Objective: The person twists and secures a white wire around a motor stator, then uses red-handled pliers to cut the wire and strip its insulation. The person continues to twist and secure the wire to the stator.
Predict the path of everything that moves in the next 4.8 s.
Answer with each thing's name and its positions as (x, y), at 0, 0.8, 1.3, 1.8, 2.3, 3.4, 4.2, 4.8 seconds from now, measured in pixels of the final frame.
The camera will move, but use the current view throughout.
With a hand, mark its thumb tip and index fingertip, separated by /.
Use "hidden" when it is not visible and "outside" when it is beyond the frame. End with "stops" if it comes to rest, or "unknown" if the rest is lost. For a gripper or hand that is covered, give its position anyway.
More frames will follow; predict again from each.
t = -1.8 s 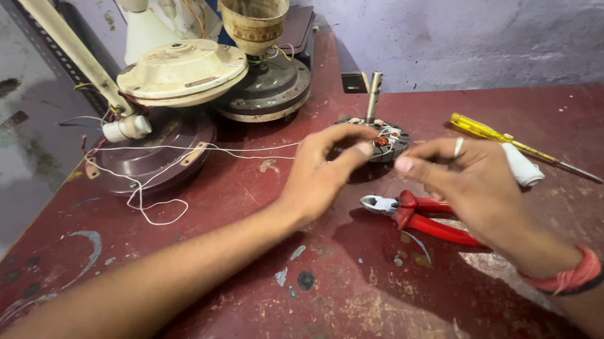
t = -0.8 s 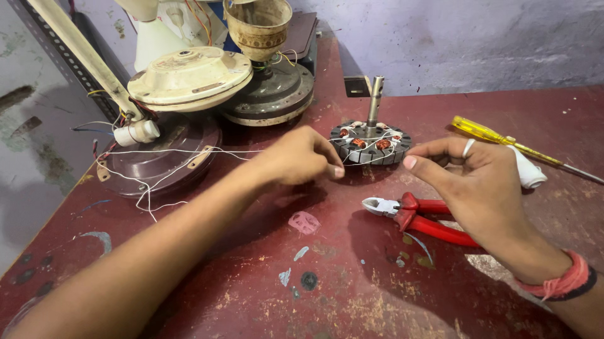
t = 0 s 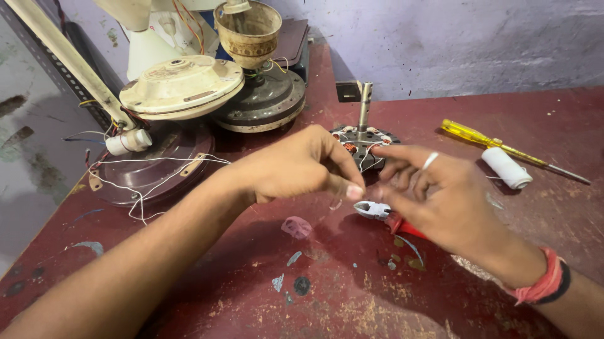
long thin white wire: (219, 160) (283, 196) (300, 208) (299, 219) (221, 202) (234, 211) stops
left hand: (362, 198)/(362, 194) (313, 123)/(312, 123) (359, 182)/(366, 184) (352, 141)/(363, 142) (367, 179)/(375, 178) (357, 142)/(358, 131) (378, 180)/(381, 140) (380, 184)/(384, 145)
right hand: (382, 192)/(378, 155) (411, 164)/(405, 168) (379, 194)/(369, 202) (368, 262)/(371, 268) (402, 171)/(392, 182) (424, 164)/(417, 165) (401, 183)/(399, 178) (400, 184)/(397, 177)

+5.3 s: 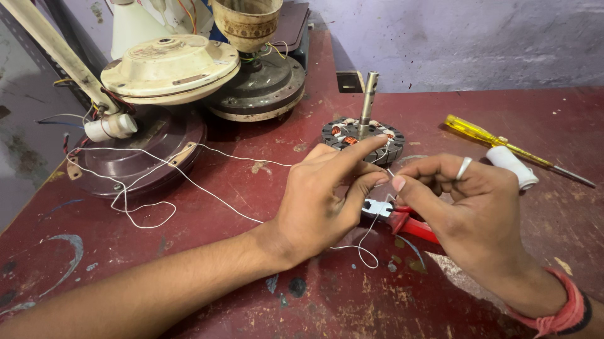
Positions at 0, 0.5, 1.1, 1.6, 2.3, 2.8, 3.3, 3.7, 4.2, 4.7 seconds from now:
left hand: (379, 178)/(384, 136) (380, 181)/(389, 140) (382, 185)/(391, 142) (383, 193)/(397, 146) (387, 184)/(394, 178) (383, 162)/(399, 180) (382, 160)/(392, 183) (383, 165)/(386, 189) (381, 168)/(381, 181) (376, 158)/(373, 177)
right hand: (402, 183)/(399, 178) (403, 183)/(400, 178) (399, 181)/(394, 170) (398, 185)/(391, 180) (390, 175)/(384, 173) (405, 164)/(394, 162) (401, 174)/(390, 158) (400, 177)/(390, 165) (395, 174)/(395, 174) (390, 179)/(391, 172)

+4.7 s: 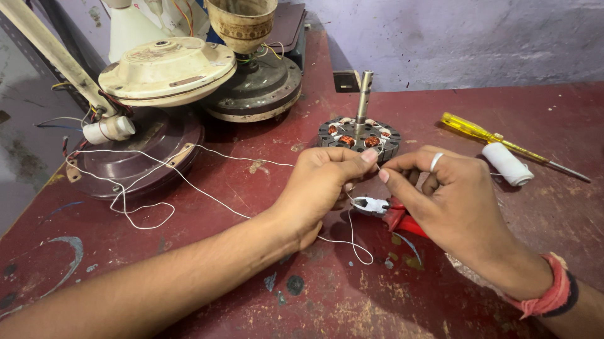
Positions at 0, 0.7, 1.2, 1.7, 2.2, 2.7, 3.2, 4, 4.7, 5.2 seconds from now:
left hand: (373, 157)/(371, 175) (368, 162)/(367, 180) (372, 170)/(379, 167) (374, 175)/(376, 172) (381, 166)/(389, 165) (384, 163)/(391, 163) (378, 163)/(381, 160) (379, 156)/(384, 166) (384, 164)/(383, 168) (377, 155)/(378, 155)
right hand: (388, 177)/(389, 170) (385, 182)/(385, 173) (390, 183)/(390, 171) (392, 174)/(384, 170) (398, 172)/(394, 161) (399, 169)/(397, 161) (394, 173)/(394, 166) (392, 171)/(394, 158) (395, 174)/(398, 160) (410, 170)/(412, 173)

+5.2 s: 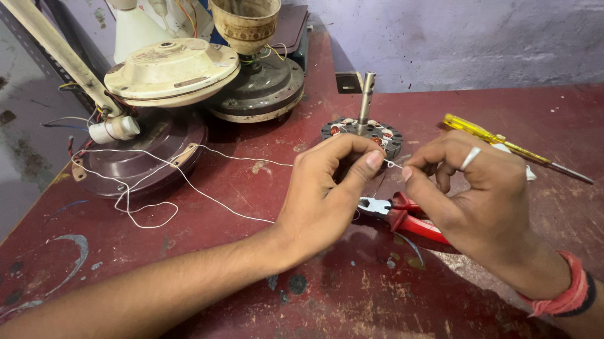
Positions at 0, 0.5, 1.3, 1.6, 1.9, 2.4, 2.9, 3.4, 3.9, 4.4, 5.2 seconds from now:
left hand: (379, 156)/(380, 156) (371, 150)/(370, 158) (371, 158)/(372, 162) (378, 161)/(381, 161) (368, 161)/(366, 168) (367, 166)/(372, 172) (372, 167)/(376, 171) (375, 162)/(382, 169) (368, 170)/(377, 177) (371, 172)/(378, 178) (375, 182)/(382, 171)
right hand: (412, 170)/(413, 173) (422, 170)/(426, 173) (395, 187)/(392, 154) (384, 192)/(381, 171) (391, 189)/(380, 181) (394, 181)/(384, 179) (399, 177)/(387, 180) (392, 186)/(387, 158) (380, 190)/(382, 174) (397, 189)/(398, 178) (391, 187)/(399, 178)

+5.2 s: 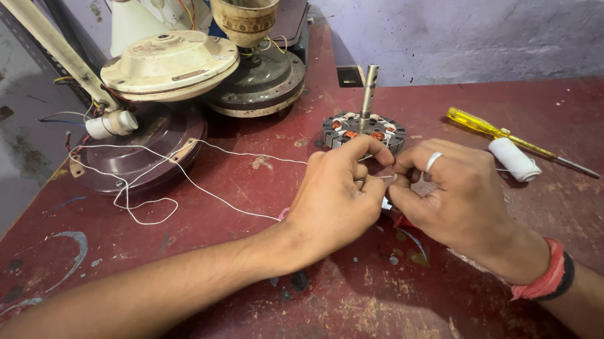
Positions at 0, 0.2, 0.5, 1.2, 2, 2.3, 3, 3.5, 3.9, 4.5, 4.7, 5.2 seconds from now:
left hand: (378, 177)/(384, 166) (365, 170)/(365, 176) (369, 167)/(376, 176) (383, 171)/(395, 165) (376, 165)/(385, 168) (379, 164)/(387, 169) (369, 170)/(386, 173) (384, 179)/(386, 172) (379, 169)/(381, 170) stops
right hand: (394, 182)/(402, 173) (404, 177)/(409, 168) (393, 187)/(395, 176) (396, 172)/(403, 163) (386, 186)/(393, 160) (389, 180)/(394, 163) (389, 176)/(393, 167) (389, 175)/(394, 162) (385, 178)/(392, 167) (386, 182)/(390, 157) (387, 178)/(391, 166) (389, 176)/(391, 164)

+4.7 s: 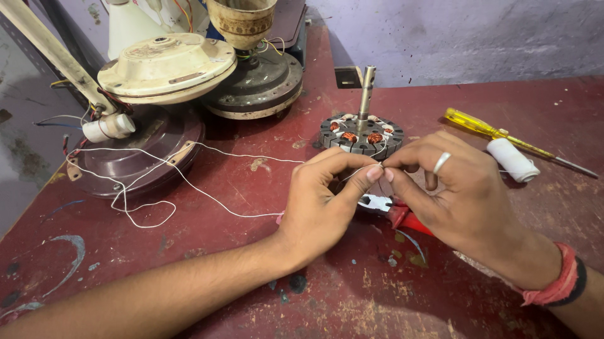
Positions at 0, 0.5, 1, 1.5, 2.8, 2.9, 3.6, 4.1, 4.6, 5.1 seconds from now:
left hand: (377, 171)/(376, 169) (376, 173)/(376, 169) (377, 175)/(375, 169) (377, 185)/(379, 176) (371, 162)/(371, 159) (365, 159)/(365, 159) (354, 153)/(360, 168) (358, 159)/(364, 178) (360, 163)/(354, 192) (366, 169)/(366, 194)
right hand: (385, 179)/(389, 168) (387, 177)/(389, 166) (387, 185)/(393, 173) (388, 183)/(395, 169) (404, 181)/(414, 175) (406, 183)/(416, 175) (399, 185)/(391, 155) (379, 190)/(376, 173) (403, 175)/(393, 170) (385, 200)/(378, 182)

